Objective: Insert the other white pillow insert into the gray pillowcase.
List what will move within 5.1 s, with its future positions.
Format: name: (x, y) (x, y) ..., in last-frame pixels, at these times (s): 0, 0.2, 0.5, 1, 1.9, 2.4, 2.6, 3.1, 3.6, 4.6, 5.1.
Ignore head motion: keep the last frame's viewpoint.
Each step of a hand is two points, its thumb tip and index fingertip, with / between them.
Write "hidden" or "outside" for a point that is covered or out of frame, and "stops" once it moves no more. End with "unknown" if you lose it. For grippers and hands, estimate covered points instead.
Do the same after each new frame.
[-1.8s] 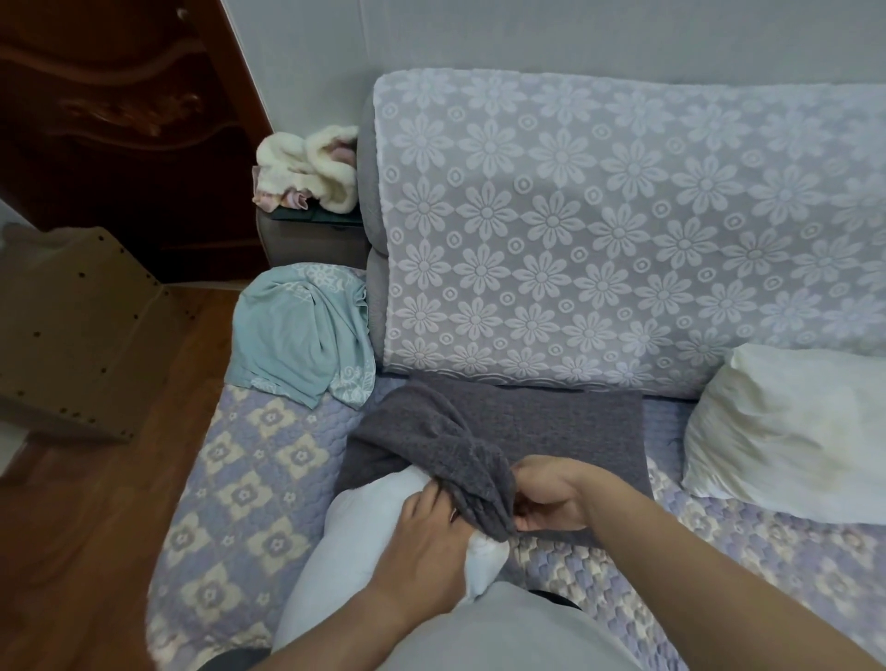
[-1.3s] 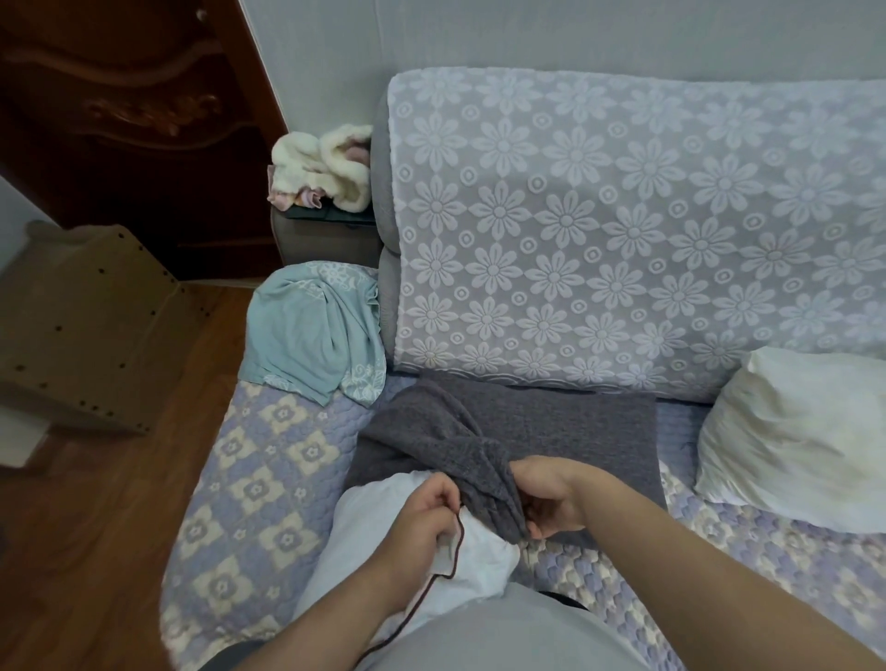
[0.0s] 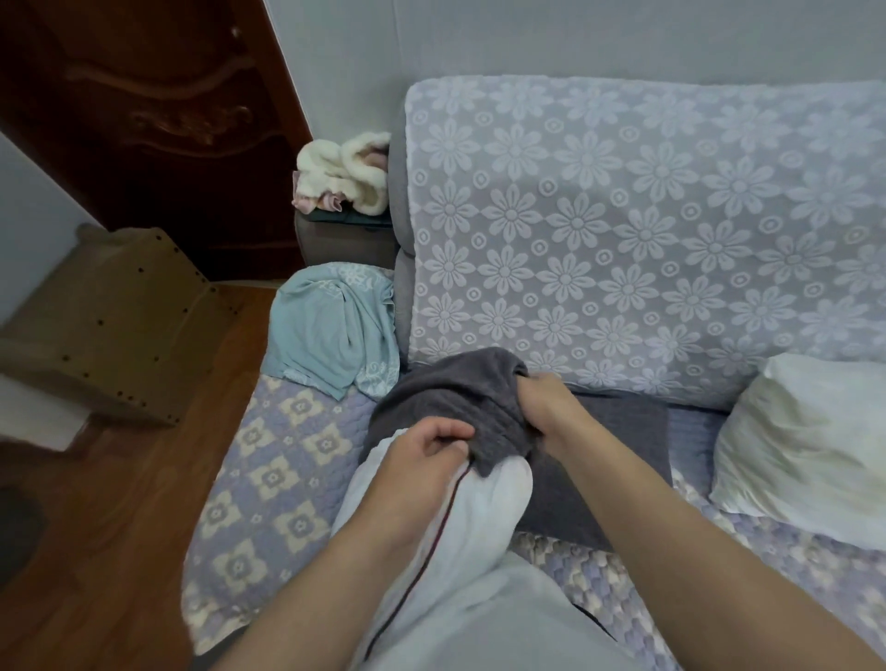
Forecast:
white pillow insert with red piping: (436, 546) (433, 576) (397, 543) (460, 449) (589, 200) (495, 346) (530, 368) (570, 411) (630, 415) (488, 533) (467, 513)
gray zippered pillowcase: (457, 401) (461, 422) (472, 411) (554, 315) (610, 404) (637, 370) (664, 382) (792, 451) outside (549, 458) (541, 452)
left hand: (462, 448)/(473, 436) (469, 471)/(474, 457) (548, 488)/(533, 452) (491, 310)/(496, 292) (605, 266)/(606, 243) (501, 190)/(504, 192) (552, 239)/(550, 232) (625, 297)/(635, 280) (678, 304)/(683, 309) (591, 527)/(602, 487) (599, 525)/(590, 533)
right hand: (499, 384)/(493, 392) (508, 418)/(492, 429) (524, 410)/(511, 420) (559, 286)/(540, 282) (649, 355)/(634, 348) (832, 397)/(837, 403) outside (626, 354)/(675, 333) (699, 369)/(765, 315) (626, 481)/(626, 474) (611, 478)/(617, 467)

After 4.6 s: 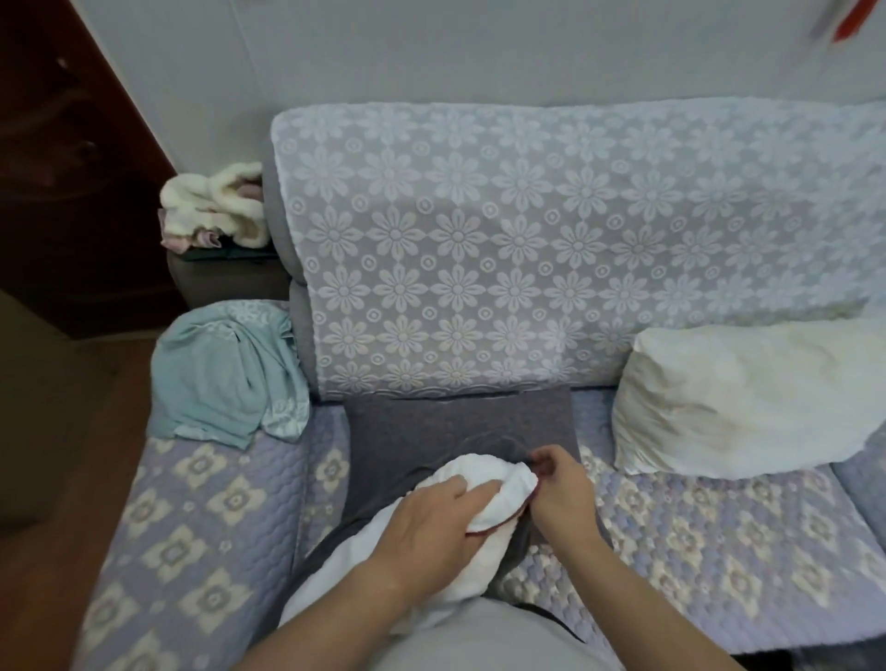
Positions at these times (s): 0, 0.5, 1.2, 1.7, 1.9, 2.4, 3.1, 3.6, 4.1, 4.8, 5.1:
white pillow insert with red piping: (401, 553) (377, 539) (375, 541) (376, 530) (369, 547) (418, 554) (413, 533) (429, 543) (519, 488) (531, 467) (530, 485)
gray zippered pillowcase: (457, 463) (447, 459) (451, 459) (459, 450) (441, 455) (390, 486) (416, 450) (438, 465) (511, 562) (539, 544) (524, 556)
left hand: (497, 522)/(503, 481) (500, 519)/(496, 528) (499, 488)/(507, 474) (494, 507)/(488, 479) (464, 500)/(487, 480) (386, 532)/(369, 483) (287, 549)/(296, 536) (299, 487)/(310, 500) (414, 447)/(420, 425) (482, 515)/(490, 474) (504, 514)/(505, 487)
right hand: (526, 469)/(525, 463) (512, 471)/(516, 459) (519, 462)/(523, 443) (503, 475)/(504, 460) (518, 450)/(529, 443) (444, 453)/(436, 443) (557, 407)/(541, 387) (604, 427)/(595, 439) (636, 443)/(630, 442) (602, 515)/(605, 501) (605, 558)/(607, 536)

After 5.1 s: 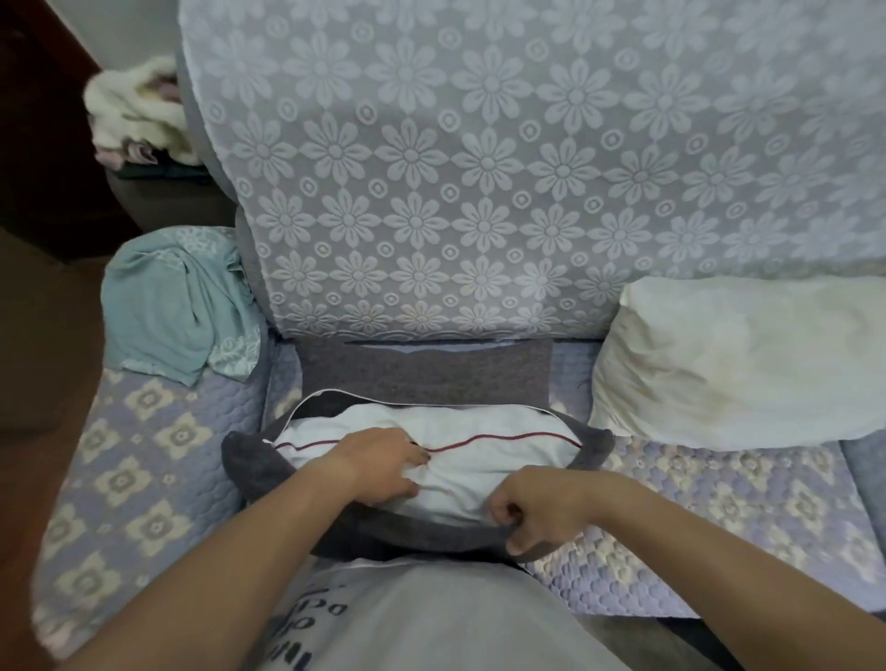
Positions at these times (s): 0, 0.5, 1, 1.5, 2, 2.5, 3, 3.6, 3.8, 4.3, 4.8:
white pillow insert with red piping: (457, 454) (439, 448) (402, 456) (408, 443) (445, 495) (421, 541) (419, 545) (409, 517) (391, 525) (409, 550) (430, 580)
gray zippered pillowcase: (429, 533) (452, 530) (440, 505) (426, 503) (432, 536) (415, 594) (413, 592) (416, 558) (421, 562) (402, 530) (416, 549)
left hand: (419, 485)/(431, 453) (437, 499)/(408, 486) (347, 519)/(334, 539) (310, 486)/(301, 496) (374, 507)/(358, 521) (366, 573)/(352, 586) (347, 576)/(345, 574) (329, 550)/(324, 556) (323, 565)/(316, 572) (300, 572)/(304, 540) (258, 611)/(274, 613)
right hand: (514, 546)/(521, 523) (494, 477)/(510, 484) (540, 447)/(533, 426) (494, 425)/(504, 415) (540, 555)/(543, 525) (462, 480)/(447, 454) (479, 485)/(452, 442) (462, 489)/(454, 466) (430, 488)/(424, 470) (451, 518)/(441, 516) (557, 573)/(539, 560)

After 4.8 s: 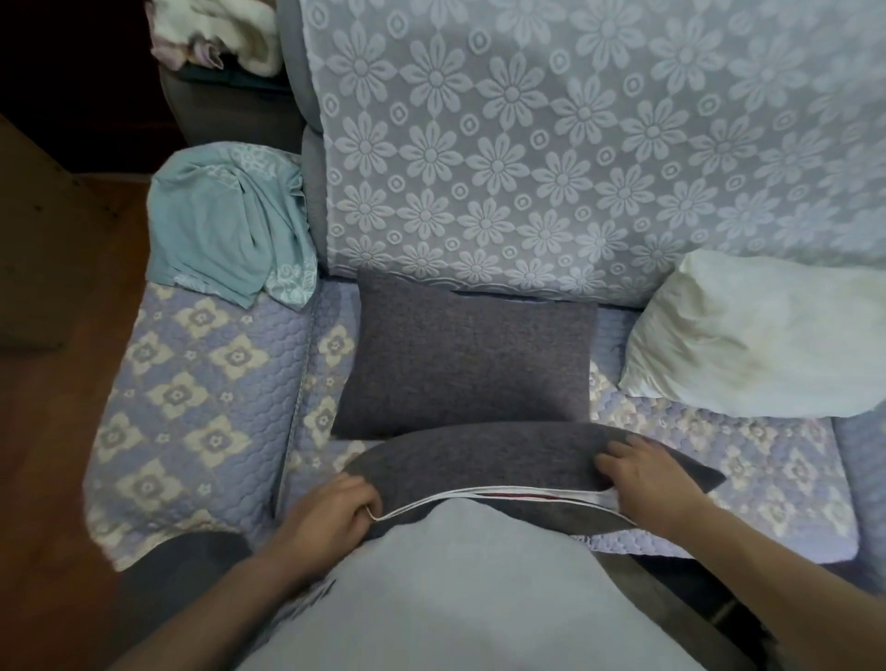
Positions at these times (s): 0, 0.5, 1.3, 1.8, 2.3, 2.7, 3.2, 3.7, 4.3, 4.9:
white pillow insert with red piping: (519, 494) (597, 486) (538, 492) (541, 487) (586, 477) (607, 470) (598, 467) (618, 469) (645, 462) (664, 498)
gray zippered pillowcase: (505, 468) (520, 457) (506, 461) (503, 455) (483, 456) (485, 452) (493, 446) (495, 452) (460, 462) (482, 485)
left hand: (362, 510)/(374, 514) (338, 529)/(347, 492) (328, 517)/(330, 498) (325, 505)/(322, 508) (315, 485)/(309, 487) (386, 478)/(387, 449) (474, 471)/(466, 470) (465, 464)/(463, 470) (511, 477)/(510, 459) (584, 506)/(577, 491)
right hand: (630, 496)/(613, 484) (398, 489)/(387, 490) (344, 494)/(353, 479) (350, 484)/(363, 473) (467, 464)/(474, 468) (493, 461)/(501, 467) (485, 460)/(489, 455) (522, 470)/(526, 458) (585, 464)/(596, 477) (611, 496)/(618, 501)

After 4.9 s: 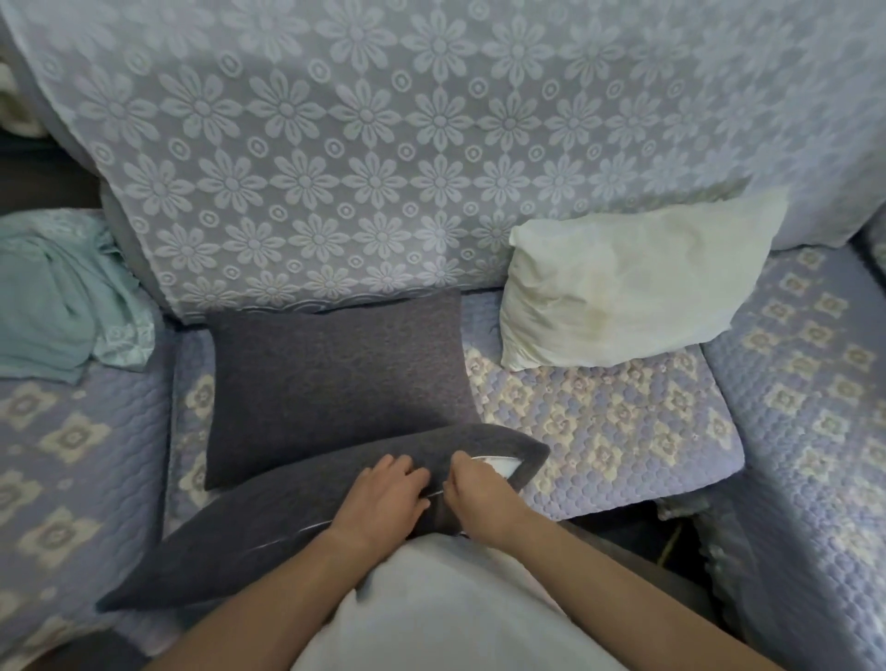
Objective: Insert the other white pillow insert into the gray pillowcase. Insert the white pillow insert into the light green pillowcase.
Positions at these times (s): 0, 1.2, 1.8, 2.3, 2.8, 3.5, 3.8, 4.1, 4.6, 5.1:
gray zippered pillowcase: (318, 505) (375, 483) (348, 372) (326, 353) (270, 359) stops
light green pillowcase: (66, 293) (66, 293) (66, 293) (66, 293) (66, 293) outside outside outside outside (598, 117)
left hand: (428, 496)/(424, 482) (295, 571)/(266, 514) (213, 328)/(198, 294) (166, 418)/(172, 411) (95, 390)/(99, 379) unknown
right hand: (447, 479)/(453, 482) (497, 489)/(487, 423) (440, 257)/(438, 227) (300, 356)/(305, 309) (226, 329)/(243, 302) outside unknown

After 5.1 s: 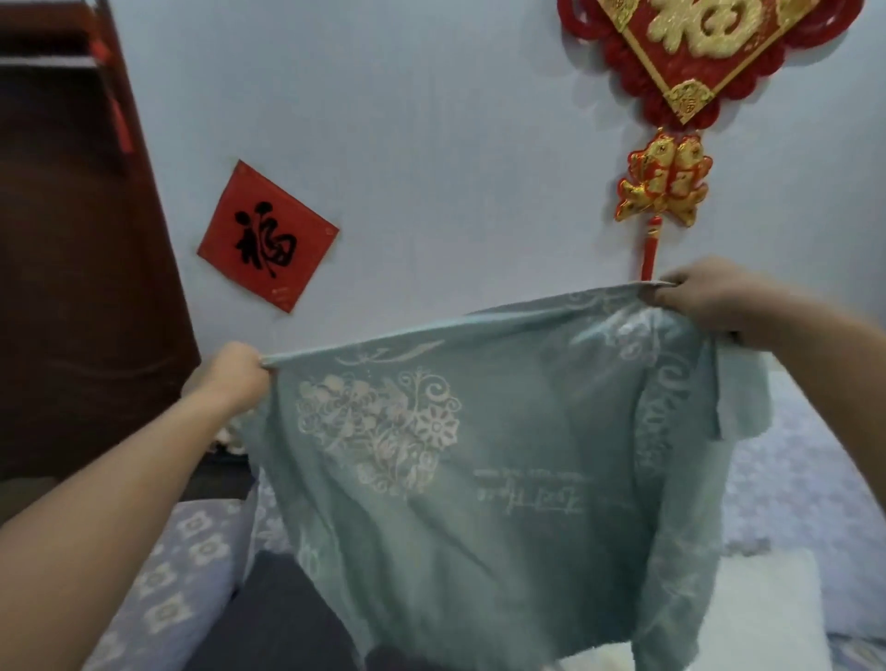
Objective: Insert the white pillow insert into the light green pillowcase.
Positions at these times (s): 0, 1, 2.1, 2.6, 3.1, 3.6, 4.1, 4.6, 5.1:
light green pillowcase: (505, 477) (357, 642) (361, 669) outside (640, 610) outside outside outside outside
left hand: (267, 374)/(264, 387) (415, 668)/(426, 665) (365, 662)/(381, 651) (492, 547)/(472, 568) (602, 500)/(629, 502) (684, 545)/(709, 544) (686, 603)/(693, 626) (794, 663)/(767, 628) (765, 604)/(750, 581)
right hand: (642, 293)/(649, 311) outside outside (492, 616)/(507, 611) (768, 554)/(756, 500) (786, 542)/(798, 554) (874, 580)/(867, 586) (850, 577)/(828, 554) (806, 607)/(787, 593)

